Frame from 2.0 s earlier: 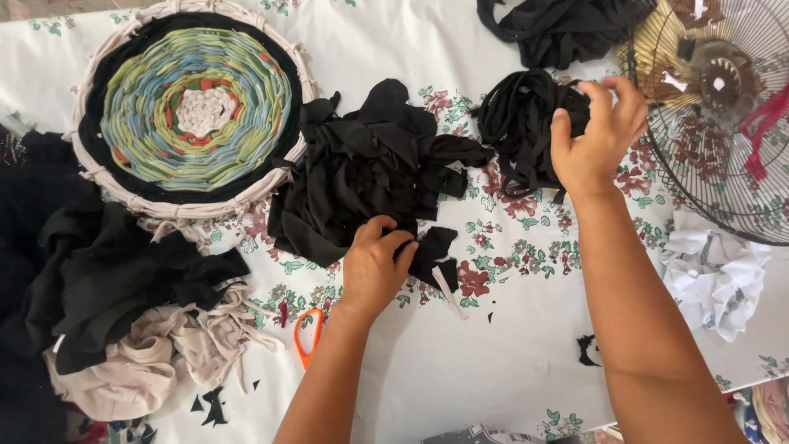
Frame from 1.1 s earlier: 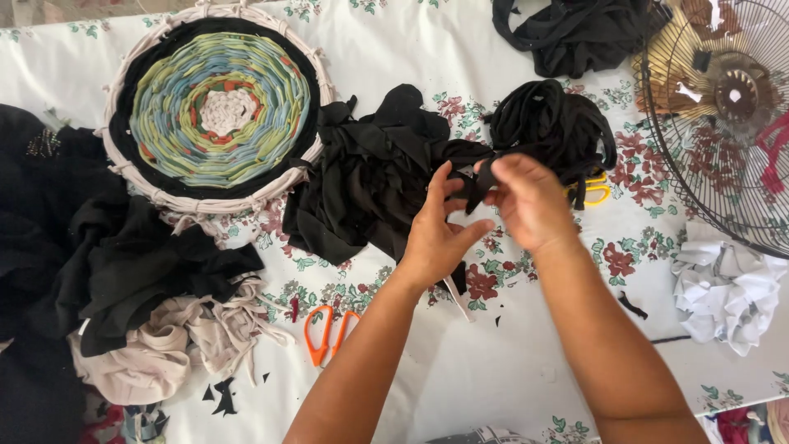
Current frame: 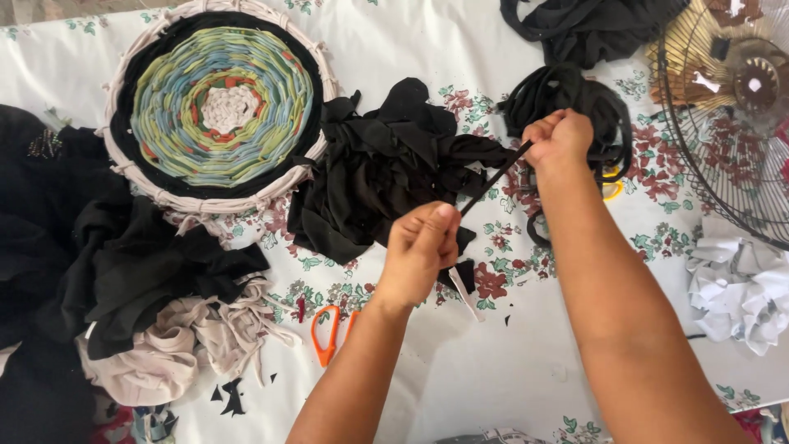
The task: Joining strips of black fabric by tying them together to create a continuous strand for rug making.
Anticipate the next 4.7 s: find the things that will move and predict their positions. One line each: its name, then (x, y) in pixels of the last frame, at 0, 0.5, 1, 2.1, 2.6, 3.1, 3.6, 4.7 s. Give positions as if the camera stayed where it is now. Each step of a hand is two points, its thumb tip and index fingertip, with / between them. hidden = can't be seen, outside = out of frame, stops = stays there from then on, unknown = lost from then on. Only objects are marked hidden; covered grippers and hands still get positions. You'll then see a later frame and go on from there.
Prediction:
black fabric strip: (493, 180) (497, 183) (524, 139) (433, 250) (435, 237) (427, 244) (429, 254) (432, 250)
left hand: (443, 204)/(454, 232) (453, 234)/(450, 264) (417, 210)/(432, 222) (422, 268)/(416, 235) (438, 248)/(427, 211) (420, 241)/(423, 231) (420, 247)/(426, 240) (419, 249)/(428, 239)
right hand: (568, 110)/(565, 119) (567, 107)/(565, 109) (588, 88)/(557, 96) (555, 155)/(597, 117) (451, 227)/(445, 223) (441, 240)/(437, 230) (434, 245)/(431, 232) (442, 250)/(442, 226)

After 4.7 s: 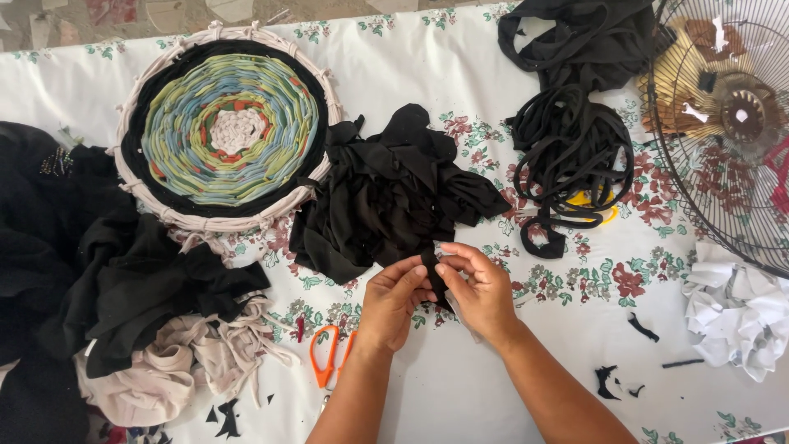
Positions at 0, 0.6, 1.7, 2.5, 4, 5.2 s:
black fabric strip: (433, 269) (432, 273) (434, 276) (432, 275) (428, 276) (425, 297)
left hand: (420, 268)/(429, 258) (424, 270)/(428, 265) (426, 270)/(429, 266) (421, 269)/(425, 265) (423, 265)/(428, 264) (421, 287)/(421, 284)
right hand: (442, 269)/(442, 246) (440, 273)/(438, 253) (442, 269)/(449, 238) (443, 268)/(441, 243) (432, 269)/(430, 255) (433, 286)/(434, 262)

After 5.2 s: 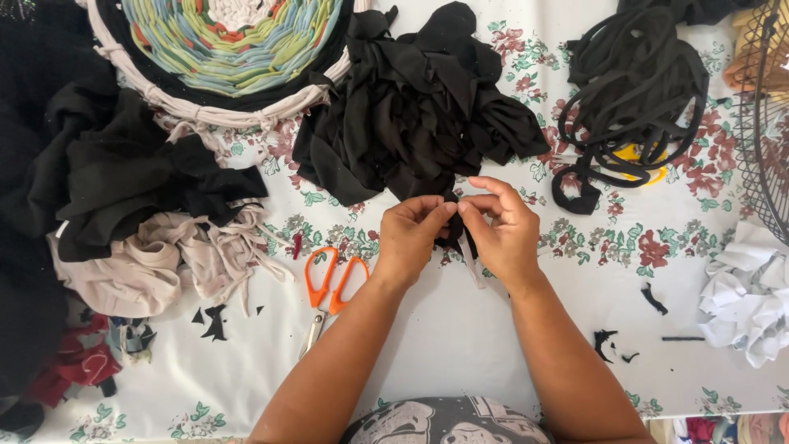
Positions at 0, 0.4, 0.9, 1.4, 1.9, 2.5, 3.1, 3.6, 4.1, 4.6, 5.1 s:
black fabric strip: (452, 220) (455, 210) (454, 204) (445, 199) (466, 186) (485, 160) (459, 154) (456, 148) (479, 136) (481, 143) (449, 117)
left hand: (450, 207)/(449, 205) (448, 205)/(454, 203) (447, 206)/(457, 199) (441, 192)/(446, 194) (376, 149)/(381, 165) (365, 151)/(365, 147) (377, 137)/(370, 127) (420, 131)/(417, 132) (388, 137)/(378, 134) (374, 136)/(365, 135) (451, 110)/(442, 109)
right hand: (464, 208)/(471, 182) (463, 203)/(468, 184) (465, 200)/(471, 175) (453, 203)/(444, 205) (511, 158)/(520, 192) (613, 92)/(620, 124) (536, 97)/(556, 136) (482, 101)/(498, 138) (572, 73)/(584, 110) (597, 84)/(609, 121) (455, 89)/(447, 120)

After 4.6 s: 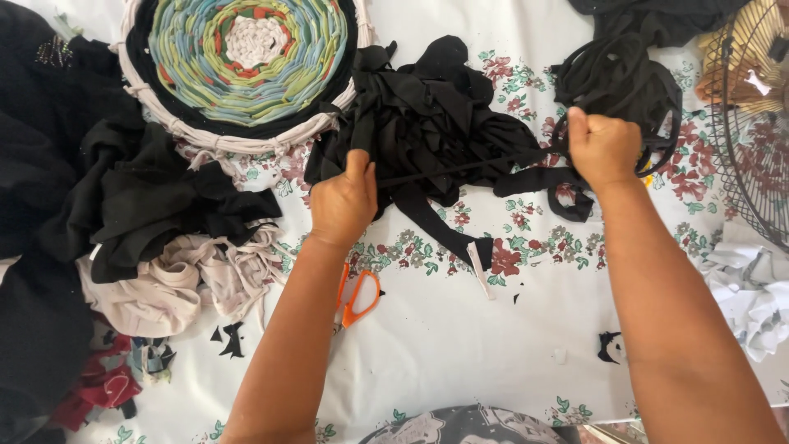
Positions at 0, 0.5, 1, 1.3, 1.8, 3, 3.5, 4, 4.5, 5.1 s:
black fabric strip: (471, 166) (440, 145) (452, 161) (472, 162) (478, 163) (489, 161) (489, 161) (484, 162) (484, 161) (435, 217)
left hand: (372, 165)/(364, 165) (442, 138)/(434, 138) (382, 141)/(373, 147) (385, 161)/(374, 164) (386, 165)/(376, 168) (384, 163)/(374, 164) (383, 161)/(375, 164) (389, 161)/(378, 169) (408, 166)/(397, 169) (396, 202)/(391, 193)
right hand: (571, 109)/(586, 142) (445, 120)/(439, 148) (513, 109)/(515, 147) (546, 106)/(558, 118) (589, 109)/(595, 96) (629, 97)/(621, 92) (616, 96)/(609, 100) (601, 99)/(599, 109) (574, 107)/(576, 111) (460, 232)/(467, 219)

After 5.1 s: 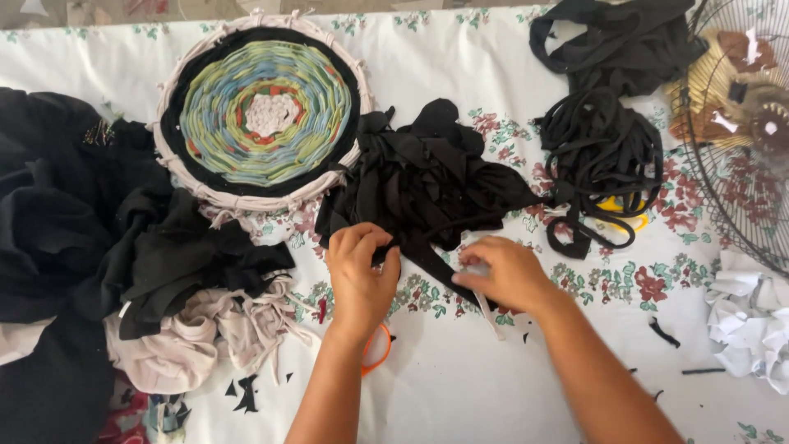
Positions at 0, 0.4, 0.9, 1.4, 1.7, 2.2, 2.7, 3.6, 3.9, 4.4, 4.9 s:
black fabric strip: (432, 261) (463, 283) (462, 286) (459, 266) (473, 266) (463, 265) (465, 268) (454, 271) (455, 272) (454, 269) (461, 277)
left hand: (394, 249)/(388, 241) (455, 290)/(450, 278) (452, 291)/(455, 282) (440, 279)/(436, 270) (437, 276)/(432, 270) (450, 291)/(448, 284) (456, 280)/(447, 281) (451, 272)/(444, 273) (450, 273)/(443, 274) (455, 273)/(450, 275) (448, 267)/(453, 264)
right hand: (457, 275)/(463, 263) (472, 281)/(476, 273) (470, 296)/(471, 286) (478, 268)/(473, 257) (504, 250)/(498, 243) (483, 277)/(479, 243) (475, 273)/(485, 232) (469, 273)/(464, 261) (469, 273)/(463, 265) (465, 273)/(460, 270) (473, 272)/(470, 268)

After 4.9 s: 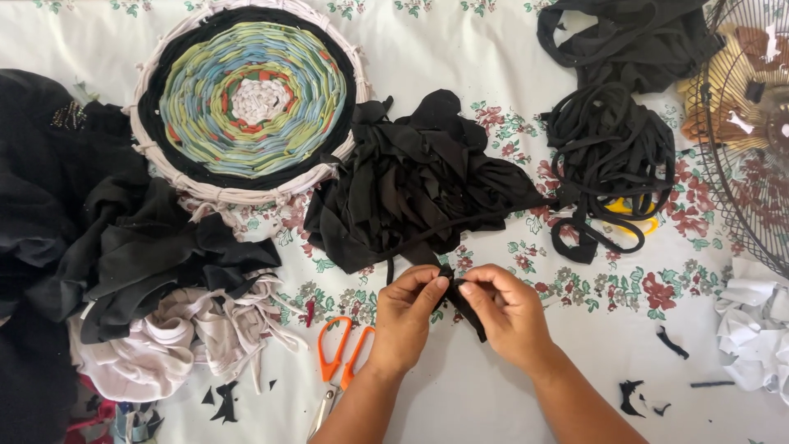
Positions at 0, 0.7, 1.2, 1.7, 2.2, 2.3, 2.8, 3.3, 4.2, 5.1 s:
black fabric strip: (455, 294) (455, 285) (462, 284) (457, 293) (447, 291) (448, 290) (455, 285) (451, 290) (469, 261) (465, 229)
left hand: (442, 282)/(447, 279) (448, 287)/(454, 277) (454, 294)/(456, 284) (447, 287)/(454, 283) (420, 273)/(429, 280) (426, 273)/(435, 280) (454, 291)/(455, 278) (441, 284)/(453, 289) (411, 253)/(419, 257) (412, 252)/(419, 256)
right hand: (468, 287)/(465, 283) (463, 287)/(465, 282) (468, 284)/(471, 284) (463, 288)/(461, 281) (471, 311)/(468, 305) (481, 312)/(477, 308) (462, 290)/(462, 289) (457, 289)/(457, 293) (503, 197)/(514, 220) (518, 153)/(516, 134)

